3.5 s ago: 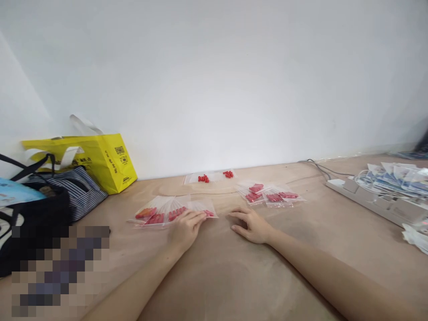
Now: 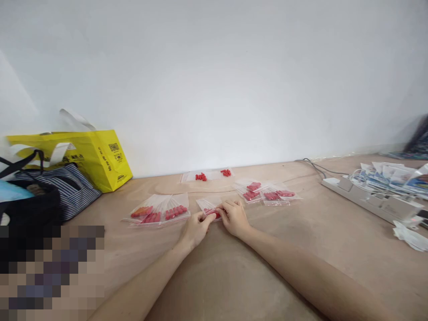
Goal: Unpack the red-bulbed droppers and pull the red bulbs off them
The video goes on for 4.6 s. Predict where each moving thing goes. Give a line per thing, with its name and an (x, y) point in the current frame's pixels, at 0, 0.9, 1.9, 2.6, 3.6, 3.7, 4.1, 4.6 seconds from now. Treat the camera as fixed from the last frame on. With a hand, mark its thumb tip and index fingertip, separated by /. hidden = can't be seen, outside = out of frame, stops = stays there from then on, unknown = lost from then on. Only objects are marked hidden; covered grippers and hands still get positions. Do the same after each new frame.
clear zip bag: (210, 210) (216, 217) (214, 221) (213, 223) (209, 225) (209, 224) (207, 220) (206, 221)
bunch of red-bulbed droppers: hidden hidden (218, 222) (222, 221) (235, 220) (238, 221) (246, 211) (234, 199)
left hand: (215, 216)/(208, 224) (214, 224)/(219, 214) (212, 225)/(216, 214) (205, 230)/(210, 220) (197, 232)/(201, 222) (196, 231)/(200, 222) stops
right hand: (219, 209)/(217, 213) (228, 213)/(226, 215) (224, 231)/(225, 218) (226, 231)/(226, 222) (236, 227)/(229, 219) (238, 226)/(232, 223) (244, 212)/(240, 210) (235, 200)/(235, 202)

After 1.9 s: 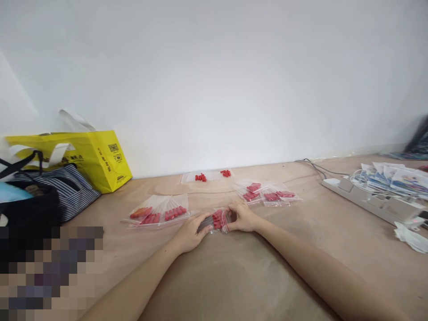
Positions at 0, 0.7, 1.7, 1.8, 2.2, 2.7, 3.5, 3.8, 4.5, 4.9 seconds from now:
clear zip bag: (214, 222) (213, 225) (209, 226) (209, 226) (206, 222) (206, 222) (211, 230) stops
bunch of red-bulbed droppers: (217, 224) (222, 223) (236, 223) (238, 223) (247, 212) (234, 200) (239, 204) stops
bunch of red-bulbed droppers: hidden (209, 220) (209, 220) (209, 220) (209, 220) (209, 220) (209, 220) (211, 227) (214, 230) (225, 231)
left hand: (211, 226)/(215, 215) (205, 231)/(209, 221) (196, 234)/(200, 224) (195, 233)/(199, 224) (193, 230)/(197, 222) (194, 230)/(197, 222) (200, 236)/(204, 224) stops
right hand: (223, 232)/(225, 220) (226, 233)/(226, 223) (236, 229)/(229, 220) (238, 228)/(231, 224) (244, 214)/(239, 211) (235, 201)/(235, 203) (226, 225)/(221, 225) (219, 228)/(216, 222) (216, 235)/(215, 223) (225, 234)/(227, 227)

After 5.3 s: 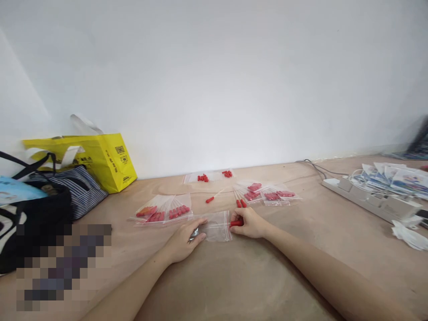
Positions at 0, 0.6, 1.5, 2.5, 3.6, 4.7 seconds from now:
clear zip bag: (215, 227) (215, 225) (214, 226) (204, 223) (179, 203) (174, 212)
clear zip bag: (179, 207) (179, 207) (179, 207) (179, 207) (180, 210) (204, 220)
red-bulbed dropper: (211, 199) (211, 199) (211, 199) (210, 201) (224, 208) (223, 208)
bunch of red-bulbed droppers: (235, 223) (253, 192) (236, 197) hidden (228, 206) (228, 207)
left hand: (204, 234)/(208, 221) (203, 234)/(208, 221) (199, 230)/(204, 227) (189, 227)/(185, 217) (179, 212)/(181, 209) (215, 233)/(214, 237)
right hand: (233, 229)/(234, 227) (248, 197)/(249, 194) (235, 202)/(231, 203) (215, 202)/(209, 201) (239, 216)/(228, 217) (226, 232)/(219, 229)

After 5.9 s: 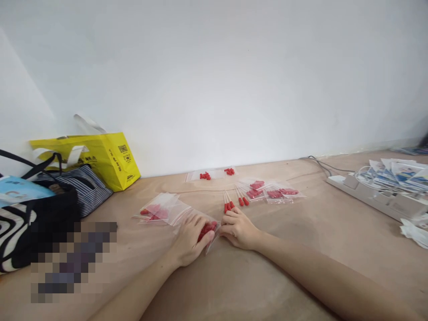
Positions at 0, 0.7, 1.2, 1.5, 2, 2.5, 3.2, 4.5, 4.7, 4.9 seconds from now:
clear zip bag: (203, 227) (208, 227) (210, 228) (209, 227) (207, 227) (213, 225) (212, 226) (214, 227) (215, 229) (216, 230)
bunch of red-bulbed droppers: hidden hidden hidden (216, 226) (216, 227) (226, 219) (264, 200) (235, 202) stops
left hand: (212, 231)/(212, 228) (209, 237)/(214, 218) (208, 236)/(213, 220) (209, 235)/(214, 220) (207, 235)/(211, 218) (208, 236)/(212, 219) (207, 237)/(211, 221) (207, 237)/(210, 220) (210, 240)/(213, 223) (213, 241)/(216, 224)
right hand: (220, 233)/(220, 236) (225, 231)/(216, 218) (218, 239)/(215, 233) (219, 242)/(216, 231) (216, 237)/(213, 228) (224, 226)/(220, 218) (264, 203)/(264, 199) (235, 224)/(231, 225) (227, 231)/(223, 228) (224, 246)/(222, 229)

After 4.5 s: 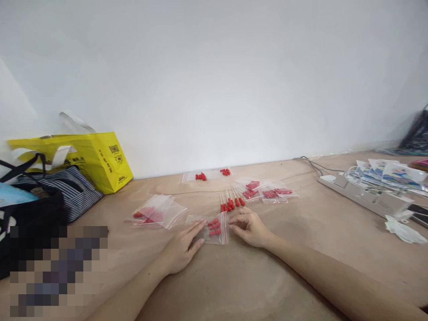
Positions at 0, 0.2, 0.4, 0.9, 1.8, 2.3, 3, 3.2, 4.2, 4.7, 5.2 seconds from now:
clear zip bag: (210, 229) (211, 231) (213, 232) (212, 233) (215, 232) (215, 233) (215, 233) (214, 231) (172, 199) stops
bunch of red-bulbed droppers: (214, 228) (214, 228) (220, 231) (227, 232) (246, 212) (264, 186) (236, 203) stops
left hand: (203, 239)/(207, 222) (206, 243)/(210, 225) (210, 244)/(213, 226) (211, 245)/(214, 226) (210, 246)/(213, 227) (209, 245)/(213, 228) (209, 246)/(213, 228) (207, 241)/(211, 227) (160, 198)/(155, 190) (142, 205)/(134, 210) unknown
right hand: (232, 225)/(228, 226) (223, 233)/(220, 229) (221, 247)/(219, 231) (224, 244)/(226, 234) (244, 218)/(241, 211) (259, 188)/(258, 185) (232, 205)/(231, 199) (230, 212)/(232, 199) (238, 207)/(235, 207) stops

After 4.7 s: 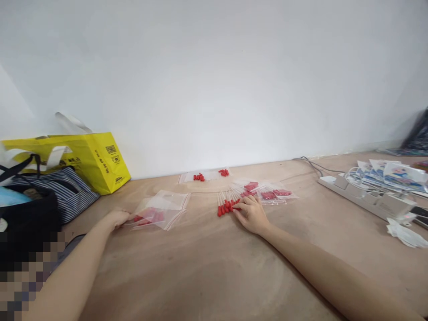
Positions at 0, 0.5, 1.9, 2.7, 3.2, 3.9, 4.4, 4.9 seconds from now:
clear zip bag: (142, 217) hidden (209, 240) (203, 239) (201, 247) (204, 246) (202, 247) (201, 248)
right hand: (236, 210)/(233, 209) (235, 211)/(232, 210) (227, 229)/(226, 226) (218, 236)/(223, 240) (222, 235)/(222, 236) (228, 233)/(221, 231) (222, 233)/(219, 237) (221, 232)/(219, 235)

